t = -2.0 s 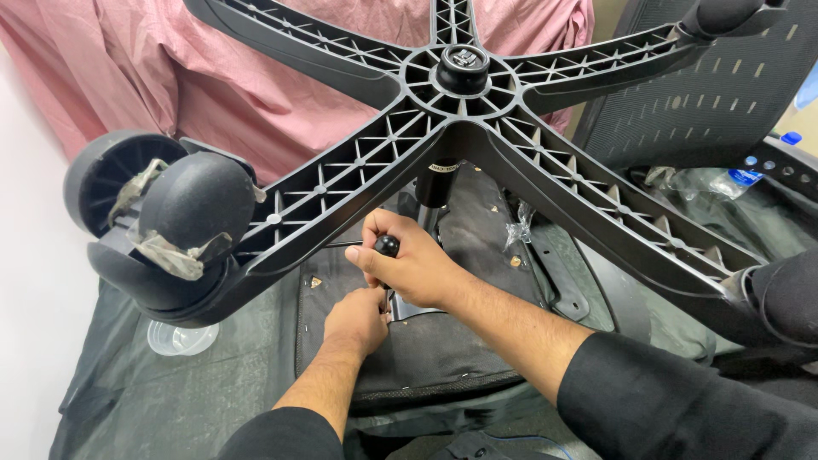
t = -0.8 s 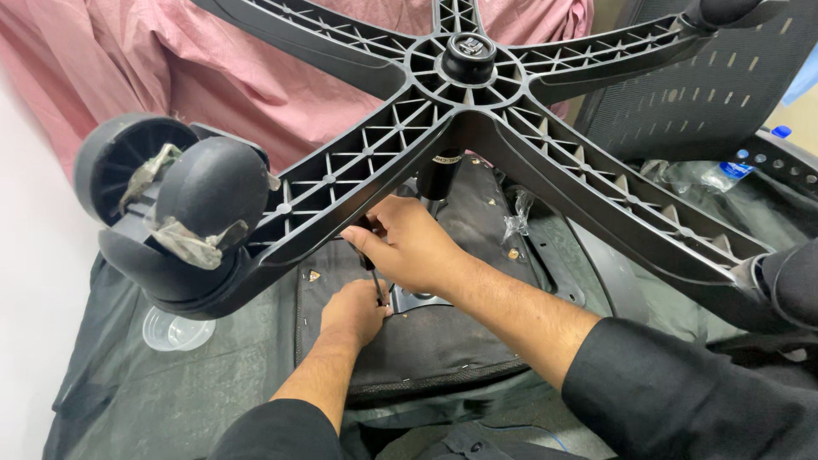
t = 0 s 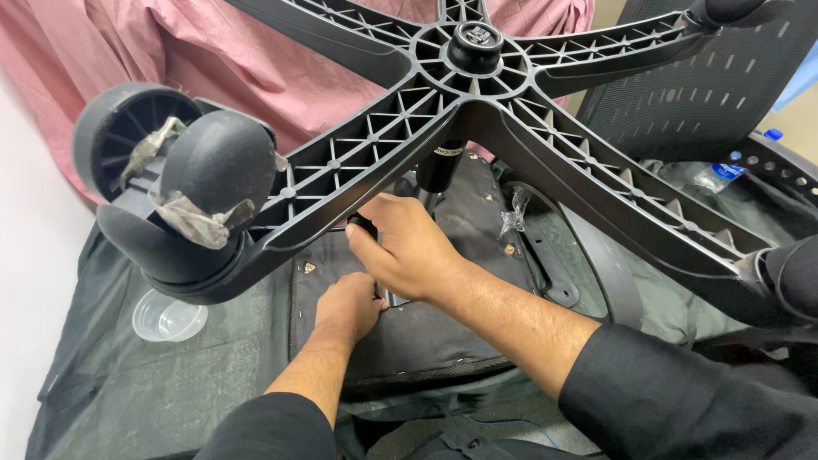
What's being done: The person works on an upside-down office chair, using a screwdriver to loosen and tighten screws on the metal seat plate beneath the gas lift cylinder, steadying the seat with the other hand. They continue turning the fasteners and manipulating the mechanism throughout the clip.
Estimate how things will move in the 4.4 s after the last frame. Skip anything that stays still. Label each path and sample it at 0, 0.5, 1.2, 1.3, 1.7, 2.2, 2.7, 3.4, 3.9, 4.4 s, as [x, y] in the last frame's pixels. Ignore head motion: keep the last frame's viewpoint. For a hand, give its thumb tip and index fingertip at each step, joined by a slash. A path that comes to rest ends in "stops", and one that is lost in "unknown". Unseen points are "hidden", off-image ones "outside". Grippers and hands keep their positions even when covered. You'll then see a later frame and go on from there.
black-handled screwdriver: [368, 245] [366, 241] [361, 260] [363, 259] [367, 245] [373, 247] [394, 236] [377, 242] [374, 247] [389, 243]
left hand: [384, 304]/[377, 298] [386, 302]/[379, 298] [383, 298]/[379, 280] [383, 299]/[374, 289] [384, 300]/[377, 292] [387, 302]/[377, 298] stops
right hand: [354, 231]/[344, 216] [343, 236]/[333, 217] [348, 255]/[326, 254] [349, 245]/[327, 249] [325, 231]/[341, 245] [324, 234]/[353, 239] [376, 205]/[391, 184] [361, 240]/[363, 228] [363, 247]/[363, 219] [371, 243]/[377, 226]

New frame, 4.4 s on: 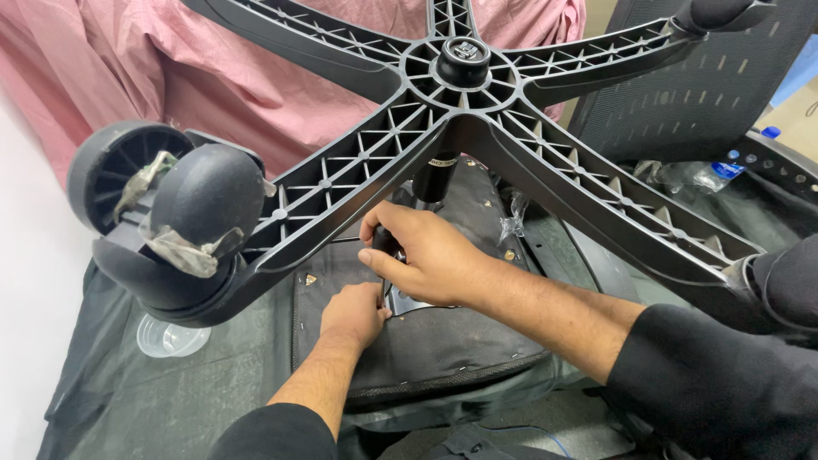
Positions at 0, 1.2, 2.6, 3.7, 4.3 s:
right hand: [367, 257]/[372, 240] [343, 250]/[358, 236] [354, 244]/[351, 211] [363, 263]/[346, 236] [363, 258]/[368, 209]

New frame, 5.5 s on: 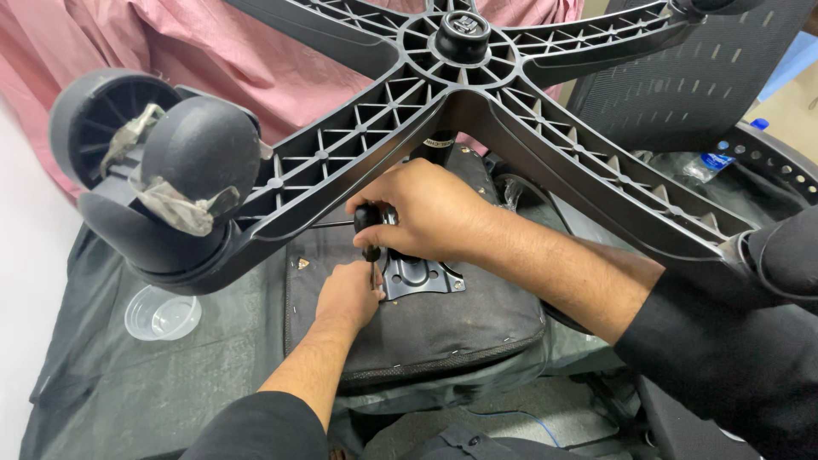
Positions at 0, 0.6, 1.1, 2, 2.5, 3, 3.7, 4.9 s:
black-handled screwdriver: [369, 239] [385, 235] [389, 219] [385, 225] [382, 230] [373, 235] [379, 232] [387, 238]
right hand: [360, 246]/[357, 211] [392, 224]/[363, 204] [375, 218]/[393, 188] [363, 220]/[400, 198] [367, 234]/[365, 204] [370, 244]/[352, 213] [363, 232]/[395, 197] [388, 249]/[374, 231]

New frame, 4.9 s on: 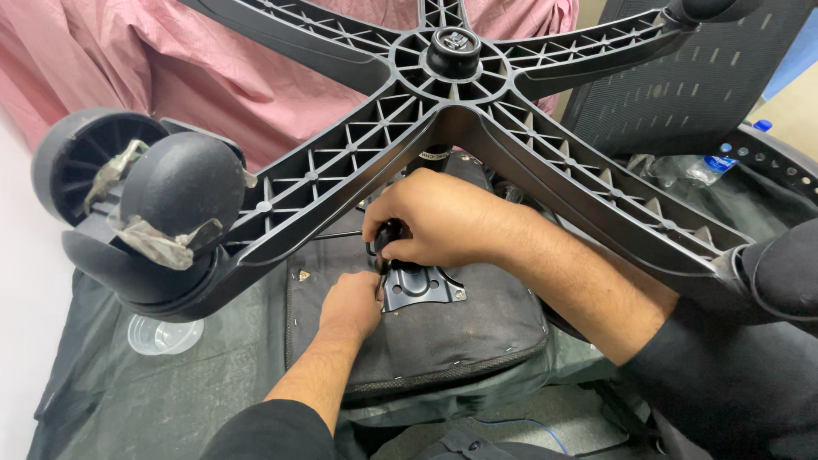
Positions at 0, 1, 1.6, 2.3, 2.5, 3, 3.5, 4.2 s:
right hand: [387, 258]/[373, 241] [381, 240]/[397, 215] [398, 245]/[382, 219] [382, 240]/[384, 203] [393, 242]/[376, 221] [372, 239]/[392, 212] [397, 246]/[378, 224] [370, 243]/[379, 212]

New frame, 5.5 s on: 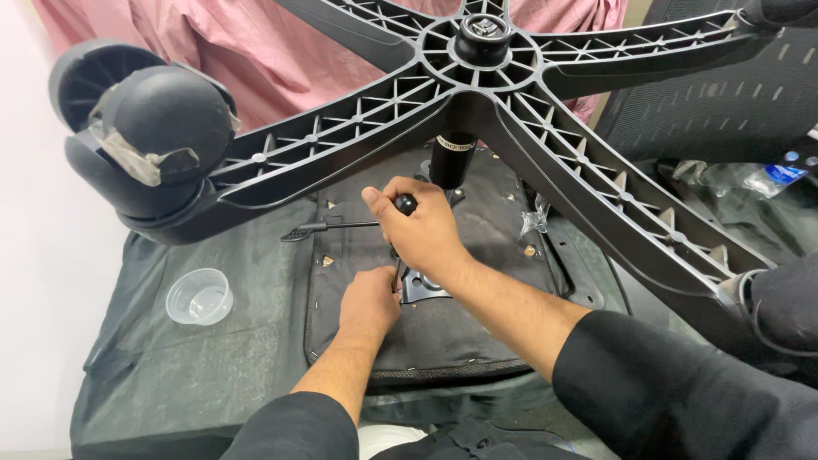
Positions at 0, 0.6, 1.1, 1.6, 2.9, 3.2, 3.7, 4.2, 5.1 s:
black-handled screwdriver: [403, 233] [387, 234] [394, 233] [400, 235] [401, 230] [407, 230] [405, 229] [394, 232] [383, 234]
left hand: [396, 296]/[395, 289] [392, 290]/[396, 283] [400, 290]/[393, 290] [401, 295]/[395, 290] [396, 295]/[396, 294] [398, 298]/[397, 294] [392, 314]/[372, 269] [391, 340]/[359, 265] [390, 338]/[356, 264]
right hand: [366, 193]/[383, 220] [364, 190]/[363, 186] [376, 180]/[372, 199] [387, 173]/[390, 205] [370, 185]/[389, 215] [379, 181]/[394, 209] [368, 211]/[400, 201] [386, 229]/[387, 194] [365, 219]/[386, 210]

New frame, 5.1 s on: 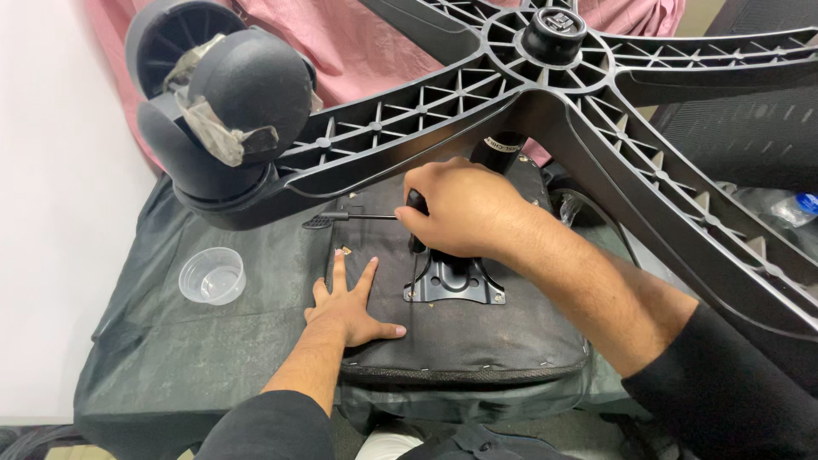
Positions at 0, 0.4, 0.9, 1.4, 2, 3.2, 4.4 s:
black-handled screwdriver: [417, 233] [431, 233] [427, 231] [434, 232] stops
right hand: [402, 216]/[421, 208] [426, 231]/[431, 220] [407, 231]/[420, 212] [425, 231]/[439, 217] [425, 237]/[423, 208] [423, 223]/[422, 188] [412, 219]/[445, 204]

